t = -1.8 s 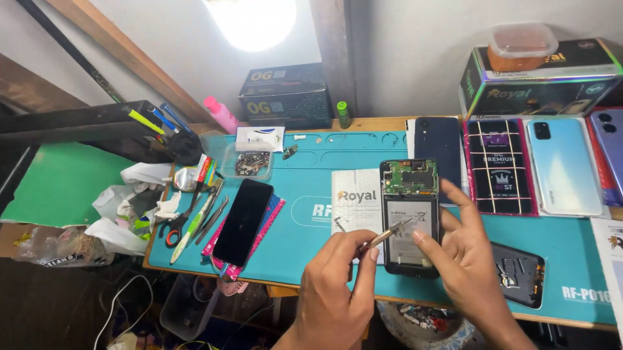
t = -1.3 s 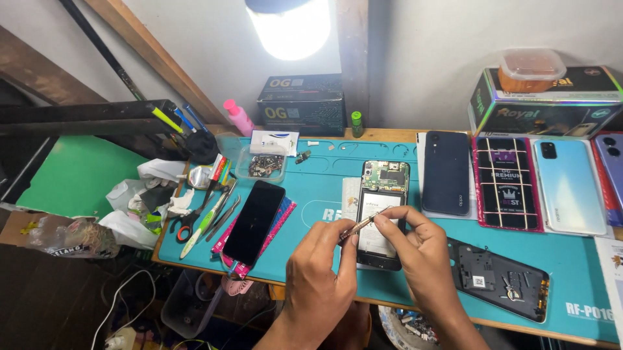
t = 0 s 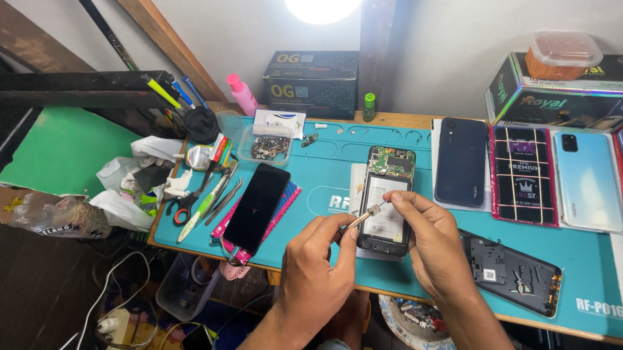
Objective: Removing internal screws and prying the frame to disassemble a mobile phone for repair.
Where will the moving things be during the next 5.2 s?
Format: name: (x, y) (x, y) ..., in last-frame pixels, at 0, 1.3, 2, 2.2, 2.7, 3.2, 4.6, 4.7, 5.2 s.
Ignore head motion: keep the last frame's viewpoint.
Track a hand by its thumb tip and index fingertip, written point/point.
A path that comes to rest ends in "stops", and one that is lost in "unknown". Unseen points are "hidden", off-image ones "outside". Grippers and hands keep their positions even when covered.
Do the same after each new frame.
opened phone with exposed battery and circuit board: (386, 200) (384, 203) (405, 200) (405, 200) (398, 202) (402, 185) (406, 181) (400, 181) (382, 178)
small precision screwdriver: (358, 221) (361, 222) (378, 222) (379, 223) (369, 226) (331, 243) (347, 232) (345, 230) (330, 227)
left hand: (350, 232)/(357, 223) (354, 231)/(360, 224) (370, 234)/(373, 221) (370, 235)/(374, 220) (367, 236)/(364, 221) (332, 245)/(335, 243) (357, 239)/(343, 234) (347, 237)/(339, 250) (331, 234)/(324, 246)
right hand: (395, 198)/(387, 196) (394, 203)/(387, 195) (414, 204)/(407, 195) (415, 204)/(407, 195) (405, 205)/(397, 199) (403, 201)/(419, 165) (397, 210)/(433, 175) (394, 208)/(425, 171) (376, 207)/(406, 172)

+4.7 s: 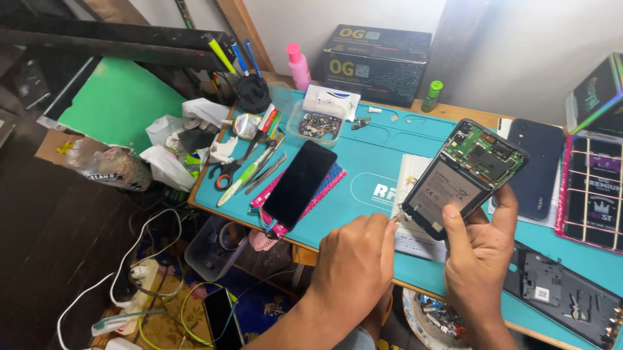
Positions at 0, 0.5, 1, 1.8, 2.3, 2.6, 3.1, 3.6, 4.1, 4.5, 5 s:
opened phone with exposed battery and circuit board: (463, 179) (443, 173) (441, 176) (455, 179) (442, 195) (421, 202) (421, 200) (432, 200) (426, 200) (423, 200) (438, 196)
small precision screwdriver: (393, 221) (377, 216) (381, 213) (381, 223) (392, 216) (398, 220) (402, 221) (404, 227) stops
left hand: (394, 228)/(383, 241) (377, 223)/(367, 234) (379, 218)/(362, 240) (395, 230)/(376, 203) (390, 218)/(389, 219) (398, 224)/(396, 219) (401, 225)/(400, 218) (398, 232)/(399, 233) (402, 232)/(402, 233) (400, 231)/(399, 232) (394, 233)/(398, 231)
right hand: (452, 207)/(493, 173) (432, 202)/(472, 170) (429, 205)/(468, 173) (441, 208)/(483, 177) (429, 215)/(432, 190) (413, 224)/(410, 221) (413, 226)/(410, 225) (431, 217)/(427, 211) (435, 216)/(433, 209) (440, 213)/(432, 213) (444, 214)/(472, 163)

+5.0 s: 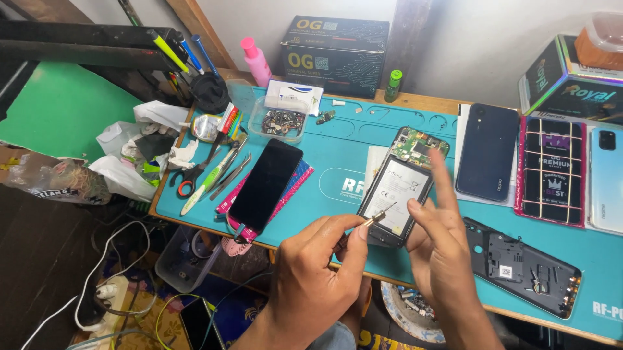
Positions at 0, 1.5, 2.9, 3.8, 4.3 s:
opened phone with exposed battery and circuit board: (403, 187) (427, 168) (436, 168) (396, 191) (400, 189)
left hand: (358, 229)/(363, 227) (371, 229)/(355, 250) (370, 232)/(364, 239) (371, 231)/(370, 227) (373, 232)/(371, 226)
right hand: (409, 205)/(433, 151) (412, 205)/(464, 156) (425, 198)/(505, 147) (405, 209)/(399, 203) (407, 208)/(400, 204)

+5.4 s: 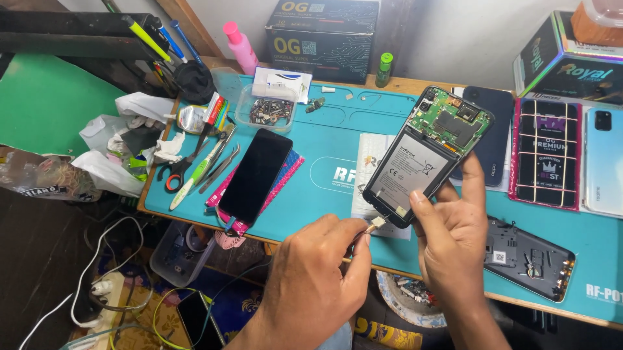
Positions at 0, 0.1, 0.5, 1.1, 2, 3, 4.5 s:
opened phone with exposed battery and circuit board: (427, 156) (426, 156) (426, 157) (428, 155) (431, 154) (433, 156) outside
small precision screwdriver: (367, 231) (367, 232) (380, 223) (379, 219) (383, 219) hidden (476, 238)
left hand: (366, 237)/(366, 230) (365, 238)/(367, 230) (380, 246)/(378, 201) (380, 225)/(360, 248) (384, 228)/(366, 250) (357, 250)/(374, 240) (479, 245)/(480, 234)
right hand: (416, 195)/(466, 144) (413, 194)/(461, 145) (412, 193)/(457, 146) (413, 192)/(462, 146) (416, 191)/(421, 173) (418, 193)/(428, 173) outside

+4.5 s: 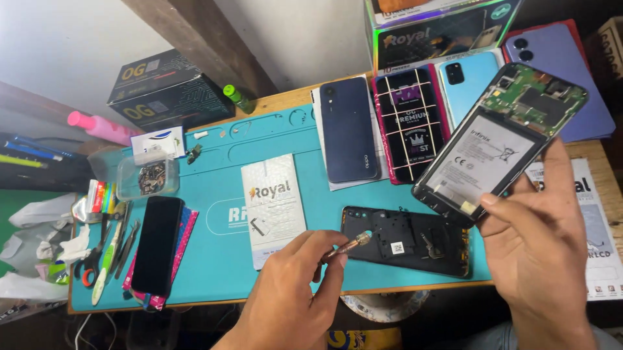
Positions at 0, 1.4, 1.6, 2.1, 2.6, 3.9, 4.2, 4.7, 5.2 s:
opened phone with exposed battery and circuit board: (499, 146) (583, 135) (582, 136) (584, 135) (502, 153) (271, 222) (273, 220) (271, 215) (297, 194)
small precision screwdriver: (342, 250) (441, 240) (434, 232) (446, 258) (375, 241) (218, 286) (222, 284) (214, 291) (238, 287)
left hand: (343, 258)/(347, 243) (433, 250)/(435, 236) (427, 242)/(430, 228) (434, 267)/(440, 253) (368, 252)/(375, 243) (209, 299)/(224, 281) (213, 297)/(228, 282) (211, 300)/(216, 282) (236, 297)/(241, 281)
right hand: (488, 195)/(534, 118) (571, 183)/outside (571, 183)/outside (572, 181)/outside (476, 209)/(587, 128) (279, 239)/(272, 238) (281, 239)/(275, 238) (271, 243)/(298, 163) (293, 237)/(337, 165)

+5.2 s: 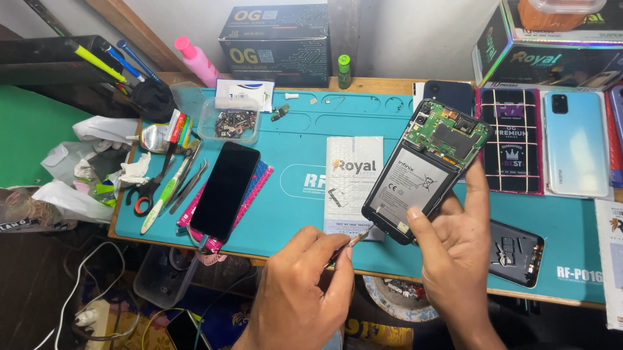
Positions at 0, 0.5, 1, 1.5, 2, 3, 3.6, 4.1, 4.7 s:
opened phone with exposed battery and circuit board: (424, 171) (423, 176) (412, 179) (402, 182) (394, 186) (388, 191) (428, 168) (424, 169) (420, 167)
small precision screwdriver: (350, 243) (283, 154) (334, 204) (360, 231) (358, 232) (357, 231) (357, 245) (351, 239) hidden
left hand: (348, 252)/(351, 239) (279, 160)/(280, 153) (328, 213)/(337, 202) (355, 241)/(361, 227) (352, 241)/(358, 225) (352, 240)/(359, 228) (356, 251)/(357, 243) (350, 244)/(351, 232) (350, 254)/(366, 237)
right hand: (412, 210)/(475, 153) (416, 208)/(471, 154) (409, 203)/(400, 182) (396, 208)/(395, 204) (394, 211)/(390, 207) (398, 210)/(384, 201) (415, 204)/(472, 145) (411, 208)/(468, 153) (409, 209)/(464, 157)

